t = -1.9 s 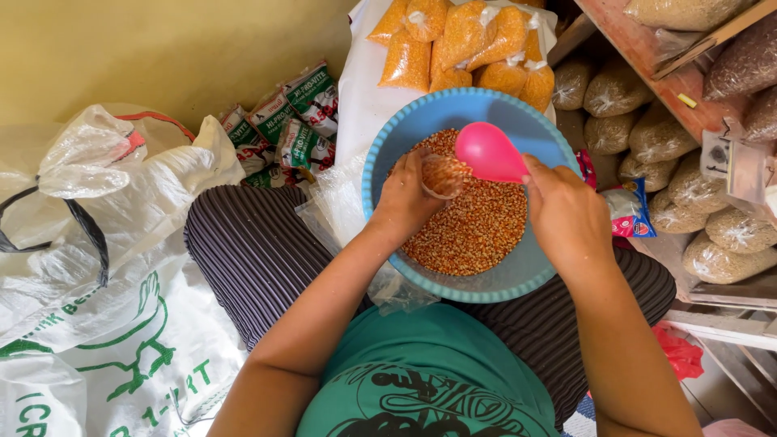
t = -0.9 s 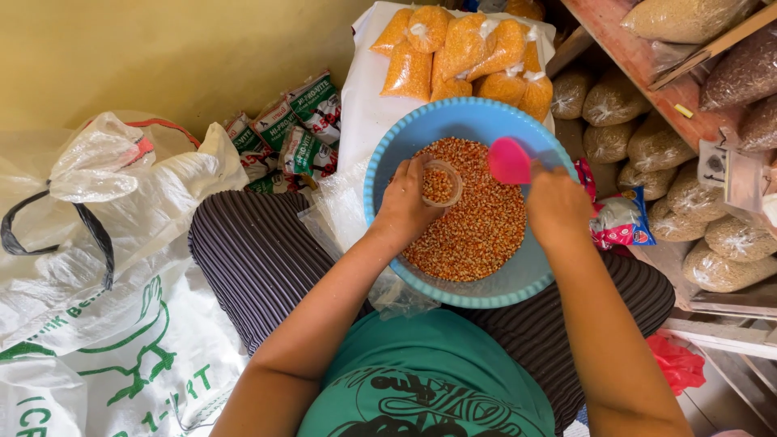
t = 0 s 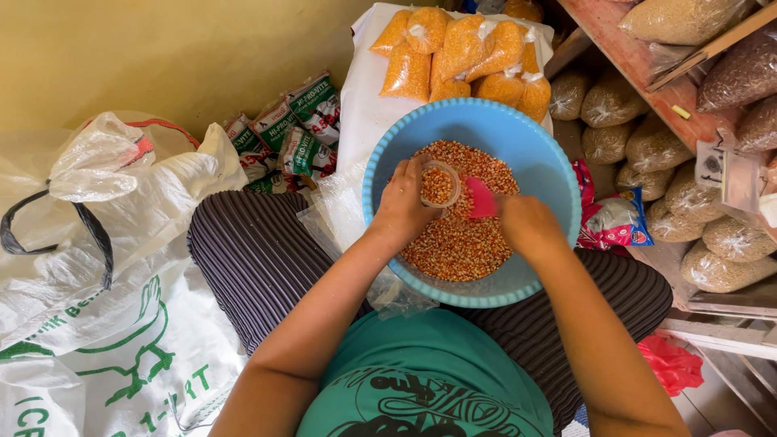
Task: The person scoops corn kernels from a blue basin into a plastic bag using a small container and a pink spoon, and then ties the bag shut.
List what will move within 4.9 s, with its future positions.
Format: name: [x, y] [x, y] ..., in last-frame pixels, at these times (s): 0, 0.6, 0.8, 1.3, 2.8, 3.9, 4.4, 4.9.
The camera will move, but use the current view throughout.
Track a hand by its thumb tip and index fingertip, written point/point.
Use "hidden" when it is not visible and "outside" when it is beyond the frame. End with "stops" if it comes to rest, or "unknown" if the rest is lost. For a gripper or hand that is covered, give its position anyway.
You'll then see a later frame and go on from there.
pink plastic spoon: [483, 200] [498, 162] [482, 205] [498, 169] [479, 202] [482, 195] stops
small clear plastic cup: [438, 186] [438, 182] [438, 185] [439, 183] [443, 216] [436, 211] stops
small clear plastic bag: hidden hidden hidden hidden hidden [355, 222] [355, 219] [366, 108]
left hand: [441, 210]/[425, 157] [443, 208]/[426, 157] [443, 209]/[425, 156] [444, 210]/[427, 157] [446, 240]/[439, 191] [345, 210]/[328, 177] [334, 207]/[316, 179] [401, 181]/[409, 172]
right hand: [511, 210]/[502, 199] [533, 190]/[524, 165] [509, 211]/[501, 203] [533, 196]/[522, 166] [503, 220]/[502, 197] [422, 294]/[418, 263] [425, 292]/[420, 267] [446, 245]/[442, 213]

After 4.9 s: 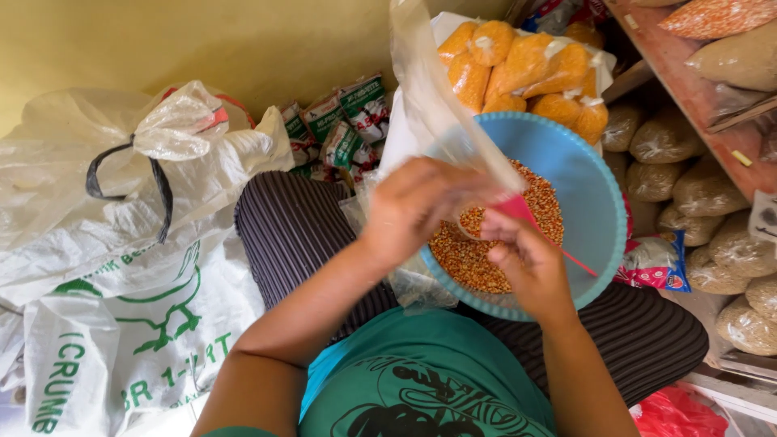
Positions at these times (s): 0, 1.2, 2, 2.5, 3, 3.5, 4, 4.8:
small clear plastic cup: [475, 223] [475, 223] [475, 223] [475, 223] [476, 223] [532, 213] [544, 186] [548, 185]
small clear plastic bag: [443, 109] [486, 169] [496, 209] [503, 197] [481, 170] [512, 171] [516, 189] [493, 159]
left hand: [464, 182]/[474, 175] [489, 192]/[486, 182] [477, 188]/[486, 195] [474, 193]/[496, 206] [466, 191]/[471, 156] [482, 202]/[503, 170] [506, 192]/[536, 165] [482, 159]/[492, 138]
right hand: [490, 253]/[489, 222] [535, 217]/[527, 212] [522, 227]/[513, 217] [551, 200]/[539, 204] [464, 248]/[482, 204] [522, 244]/[540, 179] [526, 213]/[548, 145] [533, 207]/[575, 163]

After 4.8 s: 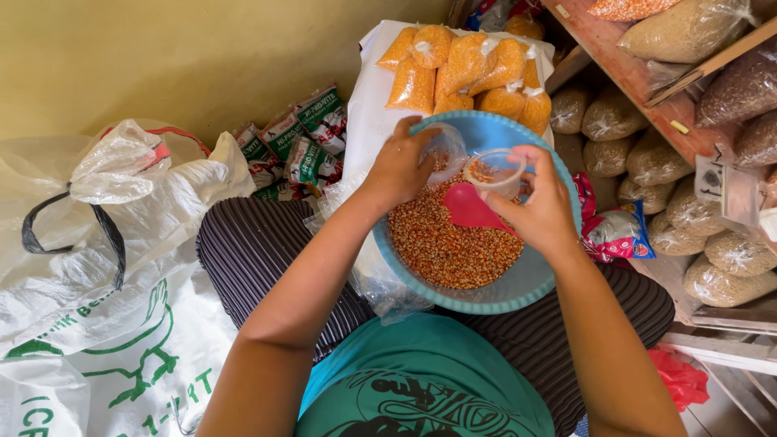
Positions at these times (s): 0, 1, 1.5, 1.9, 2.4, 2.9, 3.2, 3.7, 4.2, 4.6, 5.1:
pink plastic spoon: [480, 210] [484, 227] [508, 203] [484, 242] [509, 203] [487, 208] [509, 217] [510, 215] [524, 214] [510, 205] [510, 223]
small clear plastic cup: [495, 175] [455, 209] stops
left hand: [430, 157]/[437, 135] [463, 229]/[445, 182] [454, 235]/[442, 185] stops
right hand: [484, 199]/[517, 150] [502, 231]/[498, 230] [547, 224]/[542, 207] [505, 244]/[502, 240] [553, 222]/[546, 207] [509, 217]/[502, 208] [546, 227]/[528, 219] [540, 233]/[529, 220] [560, 230]/[549, 216] [543, 223]/[533, 211] [548, 234]/[529, 226]

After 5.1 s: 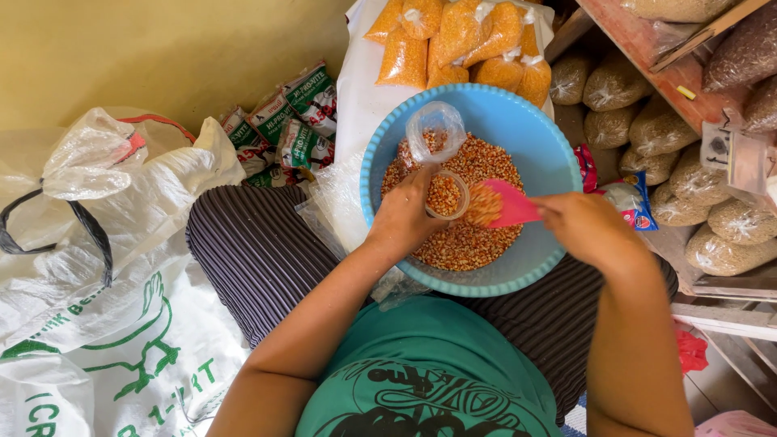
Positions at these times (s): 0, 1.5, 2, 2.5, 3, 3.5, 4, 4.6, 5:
pink plastic spoon: [507, 205] [476, 186] [508, 191] [480, 204] [480, 204] [480, 204] [480, 204] [477, 199] [452, 213]
small clear plastic cup: [444, 195] [451, 204] [454, 199] [499, 174] [455, 135] [449, 120] [561, 128] [441, 162] [434, 164]
small clear plastic bag: [435, 135] [435, 135] [435, 135] [445, 133] [437, 136] [429, 153] [488, 139] [489, 148] [489, 148]
left hand: [450, 223]/[436, 168] [459, 225]/[435, 165] [459, 228]/[446, 164] [484, 170]/[464, 130] [431, 140]/[440, 111] [428, 136]/[444, 106] [488, 114]/[513, 103] [463, 189]/[434, 133] [452, 188]/[420, 131]
right hand: [547, 215]/[527, 207] [508, 220]/[500, 185] [533, 224]/[535, 195] [471, 204]/[502, 143] [456, 162]/[467, 102] [464, 121]/[442, 73] [534, 152]/[592, 91] [482, 222]/[497, 187] [471, 219]/[465, 210]

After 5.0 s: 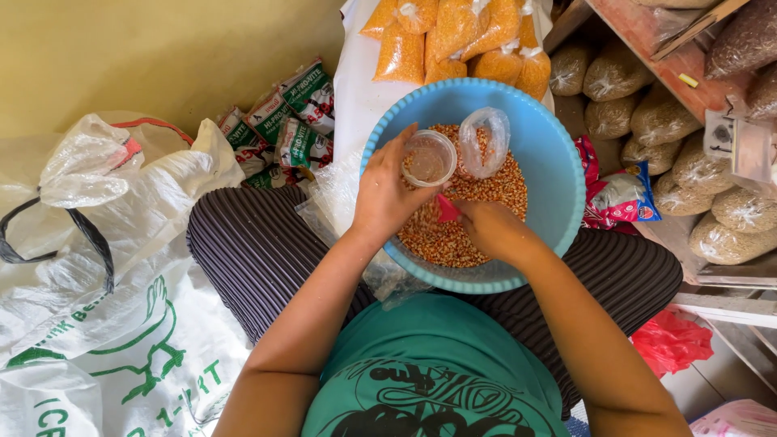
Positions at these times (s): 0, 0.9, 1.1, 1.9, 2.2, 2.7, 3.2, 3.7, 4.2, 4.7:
pink plastic spoon: [448, 209] [501, 195] [451, 227] [500, 190] [451, 231] [497, 188] [462, 210] [506, 196] [465, 224] [502, 196]
small clear plastic cup: [427, 160] [430, 179] [432, 180] [430, 181] stops
left hand: [447, 184]/[413, 127] [435, 204]/[420, 152] [436, 207]/[421, 154] [431, 209]/[418, 152] [430, 209]/[419, 152] [432, 209]/[418, 153] [433, 210]/[419, 157] [433, 208]/[418, 158] [431, 212]/[419, 157] [423, 212]/[410, 135]
right hand: [467, 214]/[462, 205] [539, 215]/[527, 199] [480, 231]/[467, 224] [542, 222]/[525, 194] [480, 243]/[463, 231] [543, 214]/[526, 186] [490, 222]/[479, 216] [554, 215]/[530, 194] [500, 232]/[490, 228] [539, 225]/[526, 196]

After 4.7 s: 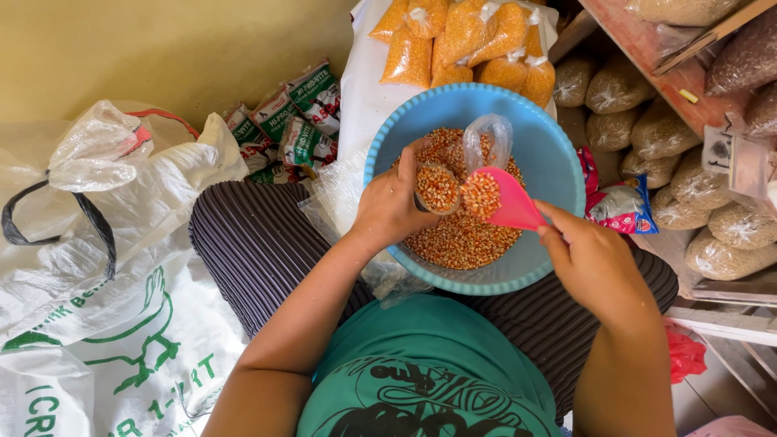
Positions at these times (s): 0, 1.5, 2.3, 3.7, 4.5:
pink plastic spoon: [510, 203] [481, 228] [470, 220] [470, 220] [504, 224]
small clear plastic cup: [437, 189] [451, 199] [512, 161] [531, 161] [434, 184]
small clear plastic bag: [486, 144] [486, 144] [492, 136] [503, 132] [503, 132]
left hand: [432, 216]/[422, 139] [462, 227]/[440, 132] [478, 142]/[499, 132] [512, 171]/[486, 132] [445, 205]/[424, 153]
right hand: [546, 233]/[534, 205] [496, 248]/[507, 209] [495, 189]/[519, 137] [505, 191]/[548, 134] [532, 226]/[528, 225]

